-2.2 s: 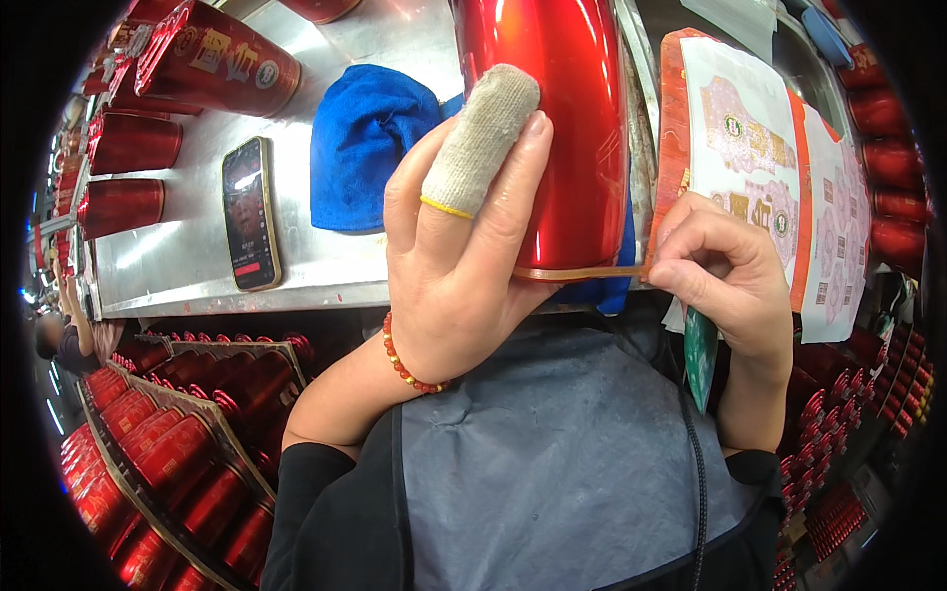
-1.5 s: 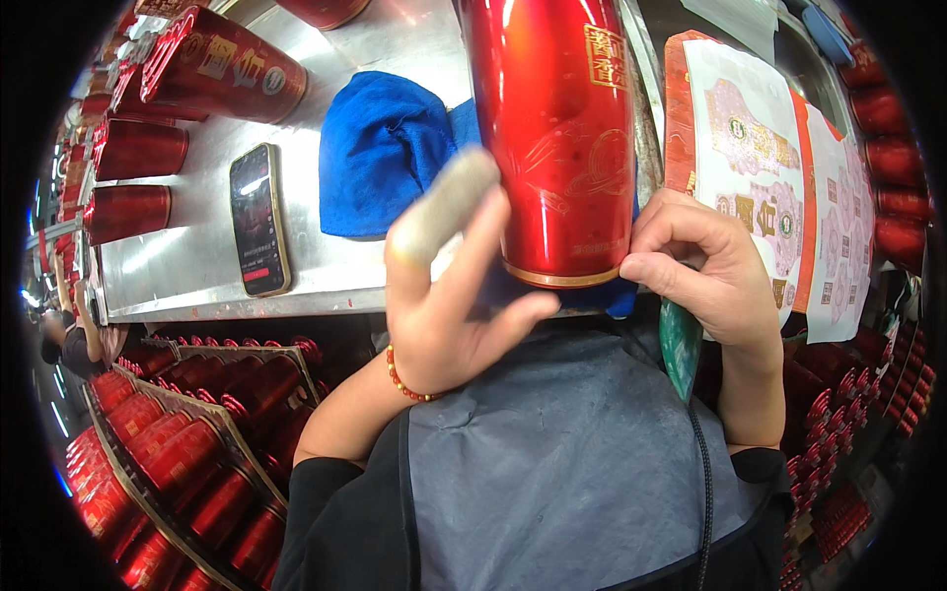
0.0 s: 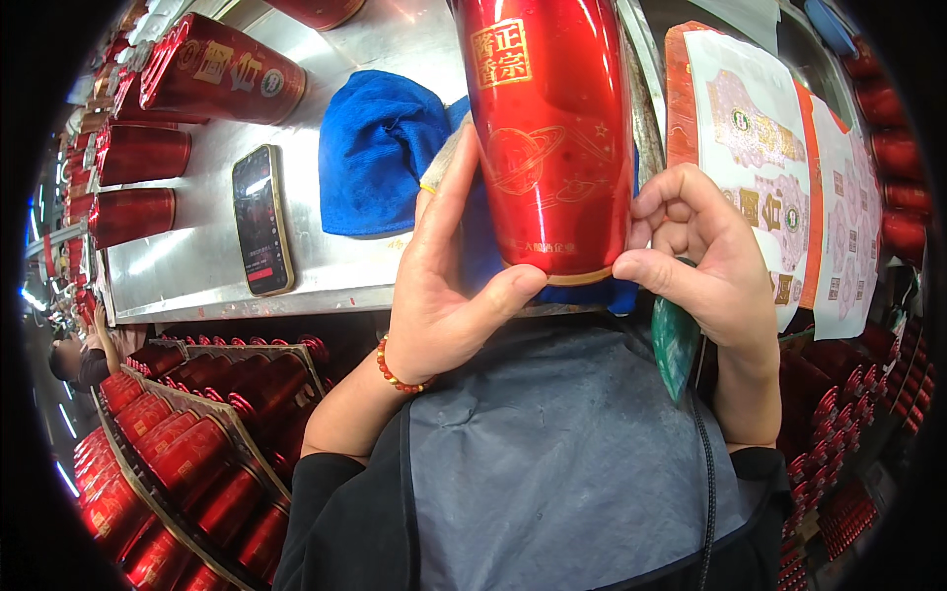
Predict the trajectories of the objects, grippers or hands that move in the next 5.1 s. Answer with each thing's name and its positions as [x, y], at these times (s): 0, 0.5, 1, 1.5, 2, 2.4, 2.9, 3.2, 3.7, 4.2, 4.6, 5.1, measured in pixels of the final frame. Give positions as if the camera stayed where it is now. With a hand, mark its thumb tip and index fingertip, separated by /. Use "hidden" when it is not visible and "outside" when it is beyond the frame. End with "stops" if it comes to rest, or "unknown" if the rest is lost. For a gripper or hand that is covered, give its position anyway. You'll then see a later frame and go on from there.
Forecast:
green plastic scraper: [673, 344] [672, 342] [669, 339] [669, 339] [672, 336] [734, 271] [692, 134] [682, 150] [691, 152] [703, 118] [686, 126] [708, 138]
thin gold decal strip: [574, 278] [576, 276] [583, 275] [586, 273] [571, 276] [580, 272] [591, 268] [575, 265] [591, 265] [591, 263] [592, 263] [578, 262]
left hand: [543, 278]/[473, 131] [557, 278]/[473, 125] [562, 277]/[468, 134] [562, 278]/[465, 131] [518, 316]/[542, 303] [565, 320]/[595, 303] [520, 311]/[549, 300] [504, 275]/[476, 187] [557, 263]/[488, 129] [513, 315]/[533, 277] [522, 305]/[551, 294] [503, 303]/[516, 278]
right hand: [611, 259]/[634, 216] [607, 258]/[635, 216] [602, 262]/[633, 216] [599, 264]/[634, 218] [604, 260]/[636, 215] [665, 169]/[663, 153] [555, 54]/[543, 42] [507, 38]/[562, 8] [564, 40]/[562, 33] [612, 31]/[581, 69] [536, 42]/[537, 31] [569, 42]/[567, 30]

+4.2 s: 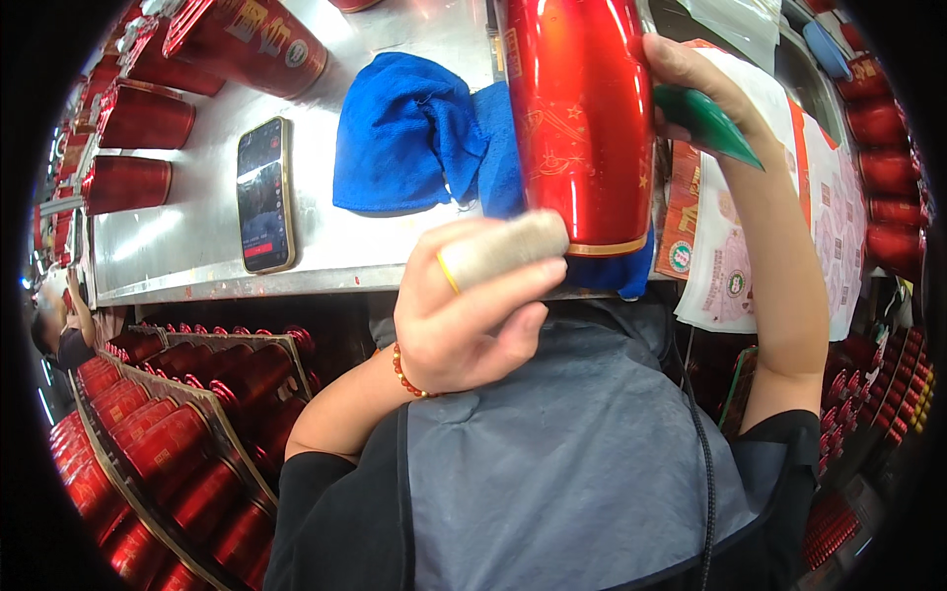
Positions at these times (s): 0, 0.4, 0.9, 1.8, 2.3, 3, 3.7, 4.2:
red bottle with gold lettering: [580, 106] [576, 104] [574, 101] [566, 108] [562, 99] [569, 104] [574, 109] [575, 109]
green plastic scraper: [707, 123] [693, 128] [712, 140] [692, 311] [680, 140] [698, 133] [706, 211] [704, 209]
left hand: [525, 299]/[551, 257] [532, 291]/[566, 276] [516, 286]/[534, 258] [573, 250]/[486, 110] [516, 285]/[556, 275] [529, 291]/[564, 274] [558, 238]/[489, 136] [579, 250]/[490, 127]
right hand: [634, 38]/[597, 73] [575, 38]/[561, 33] [605, 42]/[588, 36] [625, 238]/[619, 125] [572, 69]/[552, 49] [594, 56]/[567, 39] [609, 139]/[582, 52] [603, 137]/[576, 54]

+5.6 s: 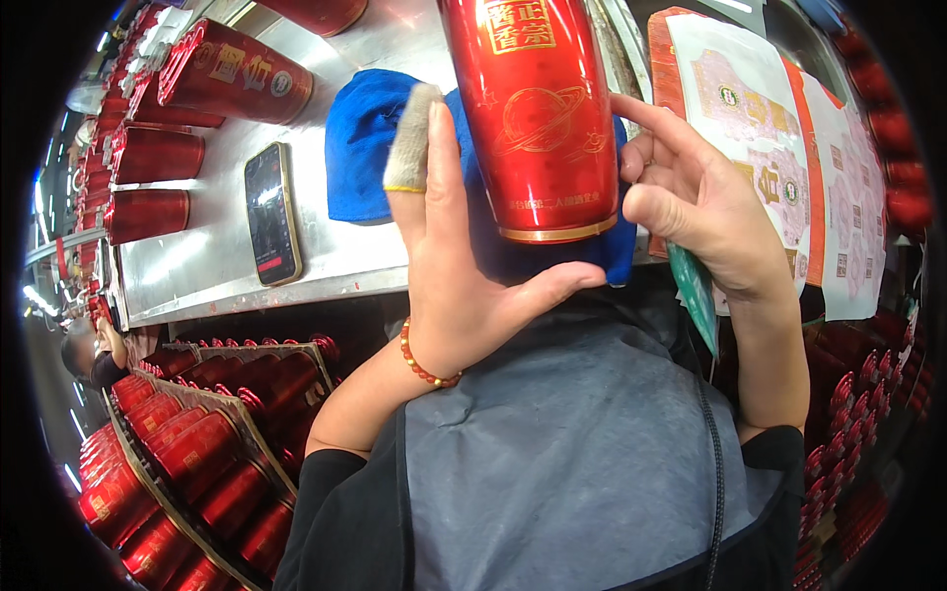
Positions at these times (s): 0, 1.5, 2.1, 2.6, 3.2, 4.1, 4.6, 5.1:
green plastic scraper: [692, 295] [687, 300] [666, 310] [687, 257] [690, 344] [657, 271] [713, 236] [714, 137]
thin gold decal strip: [558, 233] [555, 235] [540, 239] [576, 233] [548, 236] [561, 238] [585, 236] [595, 230]
left hand: [580, 253]/[449, 102] [567, 250]/[452, 101] [562, 257]/[456, 110] [534, 235]/[447, 105] [548, 251]/[457, 108] [534, 244]/[453, 107] [515, 280]/[554, 264] [565, 305]/[598, 278]
right hand: [607, 203]/[602, 112] [612, 205]/[603, 114] [586, 236]/[593, 123] [710, 170]/[647, 164] [750, 342]/[684, 271] [648, 253]/[674, 235] [727, 194]/[722, 183] [683, 41]/[638, 80]

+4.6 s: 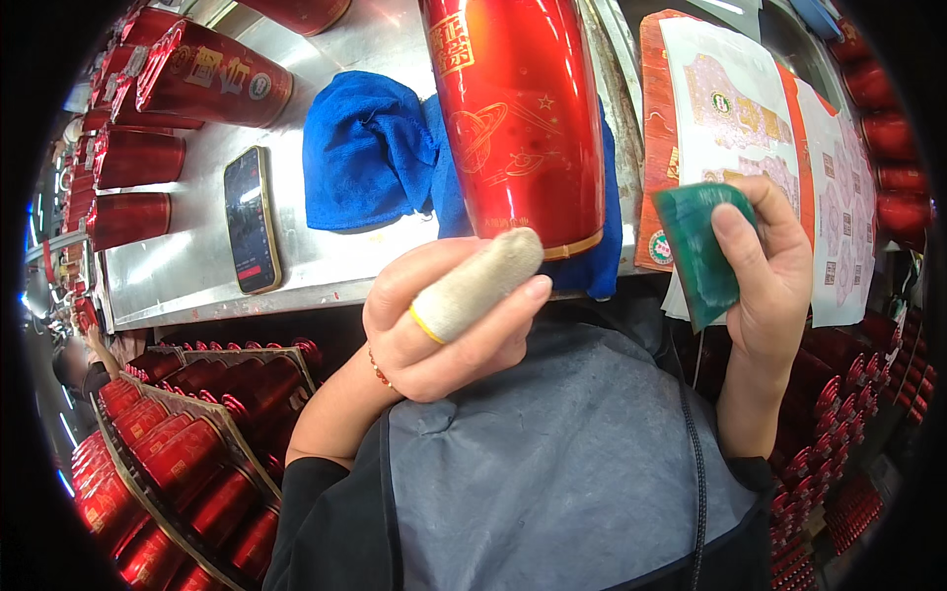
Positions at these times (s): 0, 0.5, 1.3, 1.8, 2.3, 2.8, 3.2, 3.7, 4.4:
red bottle with gold lettering: [518, 118] [517, 101] [497, 86] [491, 85] [492, 90] [515, 91] [516, 90] [542, 93] [517, 98]
green plastic scraper: [701, 248] [705, 146] [574, 94] [548, 66] [533, 106] [636, 104] [635, 102] [660, 91] [625, 113]
thin gold decal strip: [570, 248] [580, 242] [528, 216] [520, 204] [541, 216] [549, 223] [554, 229] [561, 236] hidden
left hand: [497, 291]/[537, 278] [548, 318]/[583, 291] [489, 289]/[498, 253] [464, 274]/[478, 236] [504, 298]/[521, 260] [555, 311]/[580, 279] [578, 310]/[601, 273] [530, 252]/[516, 196] [557, 287]/[579, 274]
right hand: [718, 206]/[713, 194] [678, 46]/[629, 84] [502, 36]/[484, 44] [470, 19]/[473, 34] [453, 48]/[480, 38] [509, 44]/[536, 30] [509, 22]/[543, 30] [583, 12]/[558, 47] [507, 40]/[534, 42]

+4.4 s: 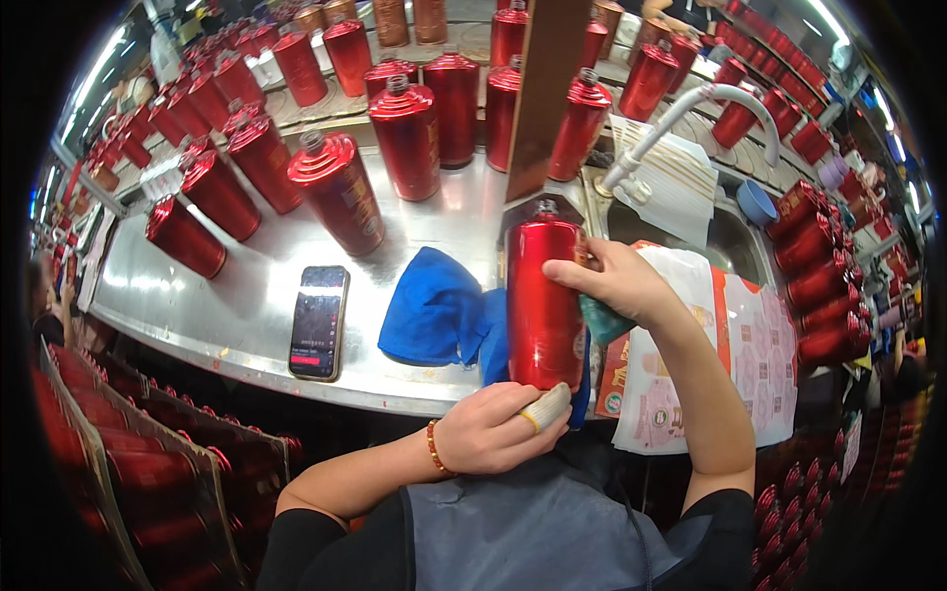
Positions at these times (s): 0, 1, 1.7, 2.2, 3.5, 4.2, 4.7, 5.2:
red bottle with gold lettering: [545, 303] [535, 298] [548, 282] [500, 325] [815, 452] hidden hidden hidden
green plastic scraper: [604, 318] [558, 307] [636, 300] [592, 269] [812, 445] [855, 440] [658, 67] [548, 40]
shiny red bottle: hidden hidden hidden hidden hidden hidden [615, 47] [535, 53]
left hand: [549, 422]/[567, 412] [535, 414]/[563, 401] [562, 399]/[591, 358] [407, 378]/[423, 313] [545, 377]/[540, 314] [514, 385]/[540, 350] [391, 368]/[417, 346] [369, 344]/[386, 320]
right hand: [549, 266]/[556, 261] [514, 274]/[537, 256] [573, 249]/[576, 253] [566, 229]/[549, 253] [831, 439]/[830, 444] [874, 421]/[888, 396] [626, 21]/[635, 15] [512, 19]/[524, 10]

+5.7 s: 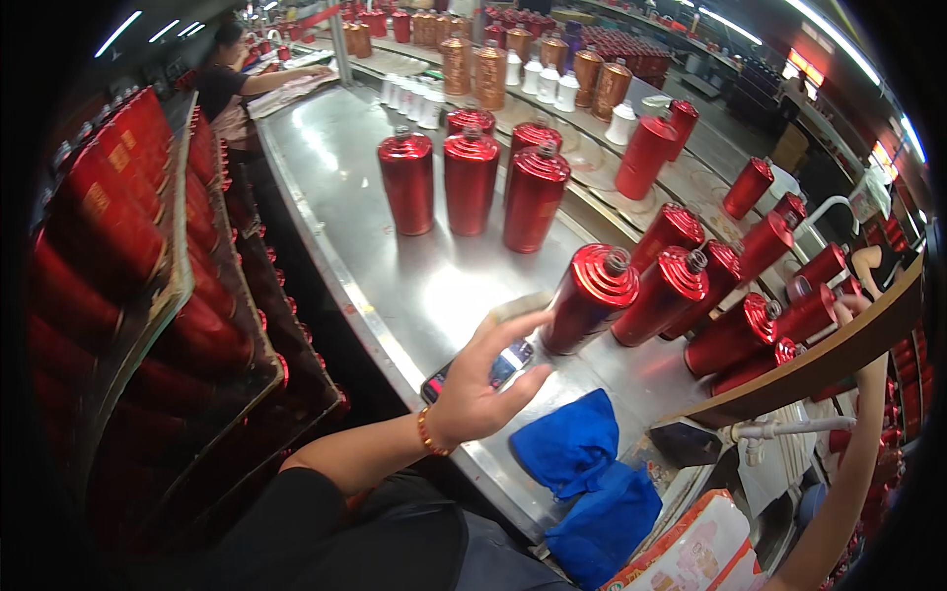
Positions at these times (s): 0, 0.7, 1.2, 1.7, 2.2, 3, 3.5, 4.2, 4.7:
green plastic scraper: [774, 404] outside outside outside outside outside outside [770, 495] [778, 494]
red bottle with gold lettering: [589, 300] [589, 300] [589, 300] [589, 300] [601, 318] [595, 303] [605, 308] stops
red bottle with gold lettering: [534, 198] [534, 198] [534, 198] [534, 198] [534, 198] [534, 198] [529, 192] [534, 436] [626, 518]
shiny red bottle: [806, 313] [821, 336] [832, 356] hidden hidden hidden hidden hidden hidden
left hand: [538, 371]/[554, 316] [546, 407]/[577, 363] [535, 389]/[552, 331] [577, 349]/[532, 250] [618, 324]/[606, 272] [608, 336]/[586, 247] [559, 200]/[500, 150] [502, 388]/[538, 347] [655, 501]/[652, 477]
right hand: [841, 310]/[842, 309] outside/[660, 567] [642, 590]/[649, 568] [641, 585]/[648, 558] outside/[643, 568] [676, 546]/[676, 526] [684, 570]/[684, 555] [781, 481]/[781, 483] [783, 472]/[783, 478]

